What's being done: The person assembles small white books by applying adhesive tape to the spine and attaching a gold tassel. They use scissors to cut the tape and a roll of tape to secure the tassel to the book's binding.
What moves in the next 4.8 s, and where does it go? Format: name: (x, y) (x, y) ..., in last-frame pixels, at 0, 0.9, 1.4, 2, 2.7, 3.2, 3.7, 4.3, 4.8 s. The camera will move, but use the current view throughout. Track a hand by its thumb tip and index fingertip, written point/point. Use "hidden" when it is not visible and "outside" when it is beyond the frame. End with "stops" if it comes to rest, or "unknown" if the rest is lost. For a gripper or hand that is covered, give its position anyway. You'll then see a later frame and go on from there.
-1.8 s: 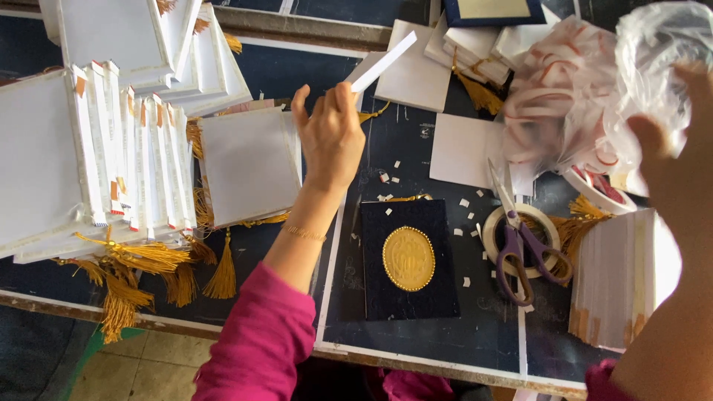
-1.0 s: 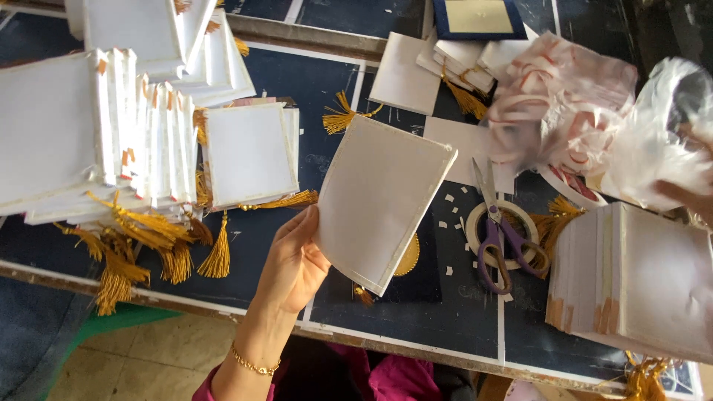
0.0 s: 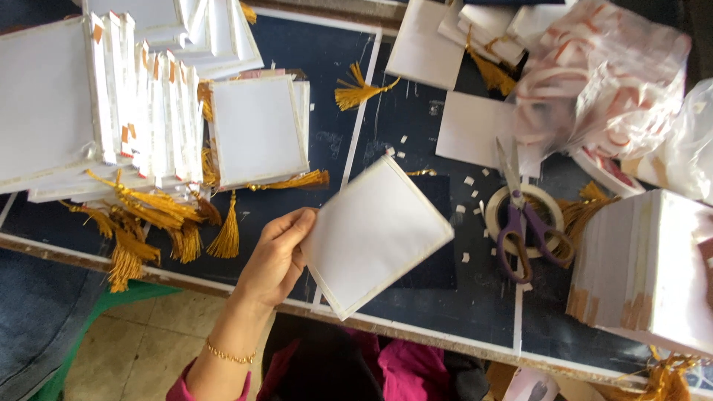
small white book with gold tassel: (377, 236) (348, 205) stops
purple-handled scissors: (518, 207) (518, 207) (518, 207) (518, 207) (505, 206) (504, 207) (496, 205) (494, 146) (494, 146)
thin cream tape roll: (525, 221) (525, 221) (525, 221) (525, 221) (525, 221) (525, 221) (525, 221) (521, 221) (477, 291)
tiny white binding band piece: hidden (401, 154) (426, 252) (424, 270) (429, 282) (415, 264) (416, 248) (418, 229) (432, 232)
left hand: (310, 213)/(324, 216) (385, 149)/(396, 150) (423, 253)/(424, 230) (419, 266)/(416, 264) (427, 282)/(433, 271) (417, 270)/(426, 261) (436, 303)/(442, 305) (412, 231)/(421, 222) (429, 236)/(432, 231)
right hand: (660, 276)/(657, 256) (507, 265)/(522, 235) (460, 275)/(457, 273) (452, 279)/(448, 277) (503, 259)/(520, 221) (491, 249)/(514, 223) (509, 242)/(516, 204) (498, 240)/(490, 219) (514, 266)/(503, 271)

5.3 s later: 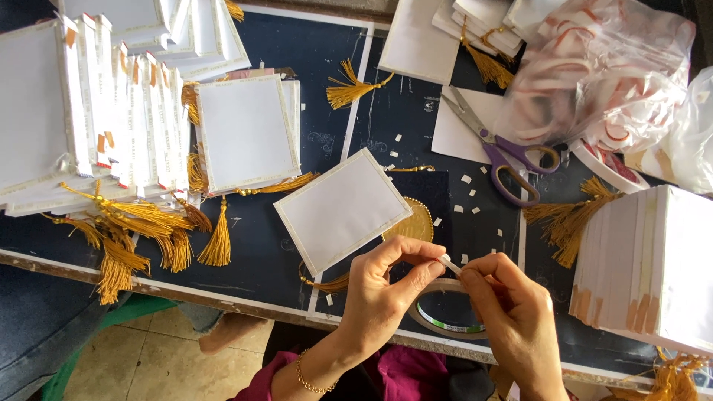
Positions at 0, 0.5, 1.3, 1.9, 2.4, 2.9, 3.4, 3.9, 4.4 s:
small white book with gold tassel: (342, 209) (342, 209) (342, 209) (342, 209) (342, 209) (342, 209) (336, 203) (340, 261) (338, 252)
thin cream tape roll: (451, 305) (457, 293) (535, 248) stops
tiny white binding band piece: (443, 260) (438, 274) (404, 241) (417, 258) (428, 274) (443, 267) (457, 261) (453, 265) (449, 242)
left hand: (440, 266)/(444, 256) (439, 272)/(439, 268) (401, 248)/(406, 220) (427, 285)/(435, 274) (426, 277)/(420, 258) (424, 283)/(437, 280) (397, 223)/(390, 190) (434, 248)/(437, 235) (440, 239)/(436, 247)
right hand: (465, 276)/(464, 289) (473, 282)/(468, 288) (506, 242)/(514, 210) (446, 277)/(439, 280) (485, 249)/(492, 270) (440, 283)/(440, 283) (464, 261)/(462, 267) (457, 266)/(458, 273) (458, 244)/(466, 246)

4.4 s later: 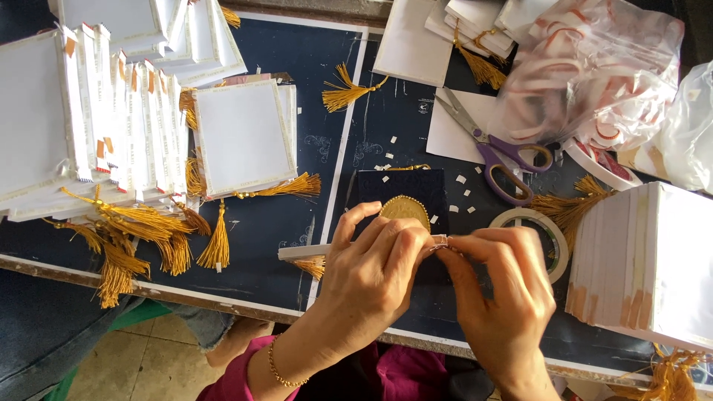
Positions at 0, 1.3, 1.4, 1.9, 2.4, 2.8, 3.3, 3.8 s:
small white book with gold tassel: (330, 252) (323, 257) (324, 257) (325, 260) (328, 268) (374, 174) (418, 227) (403, 152)
left hand: (429, 238)/(425, 246) (433, 247)/(444, 234) (434, 248)/(441, 241) (433, 248)/(439, 248) (430, 244)/(431, 249) (334, 163)/(316, 155) (353, 232)/(325, 188) (358, 157)/(364, 144)
right hand: (448, 242)/(456, 245) (446, 245)/(463, 267) (446, 245)/(466, 267) (446, 247)/(482, 267) (446, 245)/(442, 255) (459, 269)/(472, 241) (465, 255)/(464, 248) (512, 236)/(505, 217)

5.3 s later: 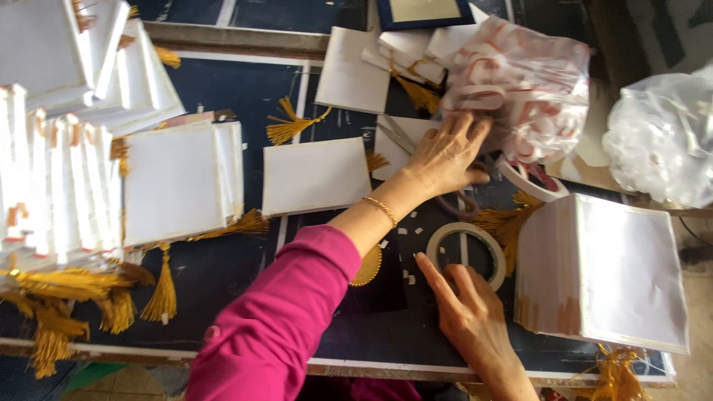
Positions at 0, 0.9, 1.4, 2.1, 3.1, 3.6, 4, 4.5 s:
purple-handled scissors: (437, 185) (437, 185) (437, 185) hidden hidden (458, 186) (455, 190) (400, 227)
clear bag of red-edged white ribbon: (519, 89) (475, 116) (471, 114) (419, 131) (405, 130) (392, 129) (387, 127) (379, 102)
strip of red-edged white ribbon: hidden (430, 167) (430, 168) (377, 202) (383, 203) (382, 206) (381, 155) (373, 129)
left hand: (486, 180)/(487, 122) (366, 122)/(380, 113) (426, 170)/(422, 174) (371, 202)/(371, 210) (386, 210)/(396, 204) (380, 208)/(407, 187) (379, 165)/(408, 143) (360, 154)/(386, 124)
right hand: (450, 279)/(419, 256) (470, 247)/(460, 227) (458, 212)/(449, 196) (455, 155)/(459, 152) (490, 185)/(486, 173) (471, 184)/(484, 176) (467, 194)/(475, 188) (441, 271)/(445, 284)

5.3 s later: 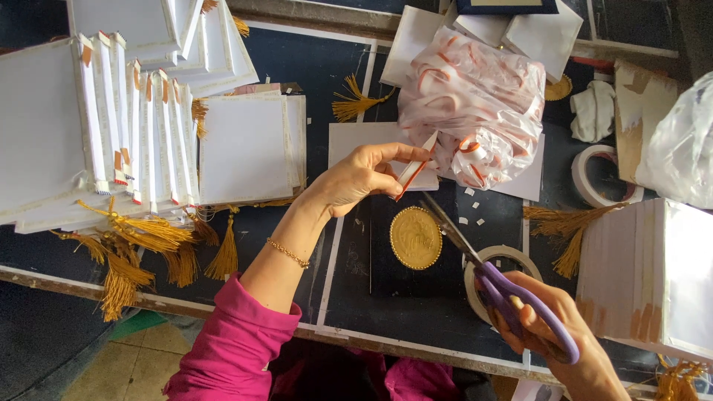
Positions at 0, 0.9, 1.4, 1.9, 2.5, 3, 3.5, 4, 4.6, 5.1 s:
purple-handled scissors: (481, 270) (460, 200) (449, 186) (441, 188) (445, 189) (479, 156) (469, 305) (460, 307) stops
clear bag of red-edged white ribbon: (472, 108) (472, 108) (472, 108) (472, 108) (472, 108) (502, 107) (511, 120) stops
strip of red-edged white ribbon: (410, 176) (406, 174) (406, 173) (406, 179) (405, 177) (417, 197) (407, 244) (443, 261) (445, 264) (439, 258)
left hand: (402, 193)/(431, 160) (398, 185)/(418, 151) (401, 189)/(422, 157) (400, 194)/(420, 172) (402, 194)/(422, 176) (408, 212)/(437, 187) (416, 244)/(409, 237) (440, 263)/(440, 239) (447, 267)/(424, 248) (440, 261)/(413, 247)
right hand: (523, 308)/(479, 306) (512, 213)/(457, 231) (506, 198)/(443, 224) (490, 200)/(426, 228) (485, 200)/(432, 227) (476, 170)/(466, 181) (454, 356)/(466, 316) (445, 357)/(464, 310) (442, 366)/(463, 315) (447, 369)/(464, 325)

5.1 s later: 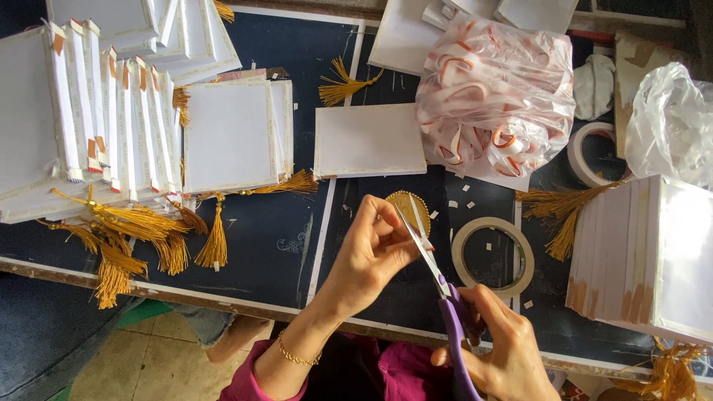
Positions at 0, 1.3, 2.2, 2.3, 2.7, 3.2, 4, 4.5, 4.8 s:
purple-handled scissors: (446, 296) (438, 294) (438, 291) (448, 277) (451, 268) (449, 263) (491, 232) stops
strip of red-edged white ribbon: (419, 242) (411, 241) (406, 241) (403, 238) (393, 224) stops
left hand: (420, 245)/(393, 231) (415, 250)/(388, 230) (409, 248)/(389, 226) (396, 242)/(385, 227) (389, 206)/(391, 203) (406, 203)/(397, 210) (430, 249)/(436, 246) (442, 266)/(440, 261) (437, 270)/(448, 266)
right hand: (430, 353)/(451, 309) (420, 346)/(444, 311) (418, 332)/(451, 315) (426, 310)/(464, 292) (434, 294)/(486, 281) (431, 292)/(485, 262) (455, 266)/(449, 255) (452, 263)/(453, 260) (456, 265)/(456, 263)

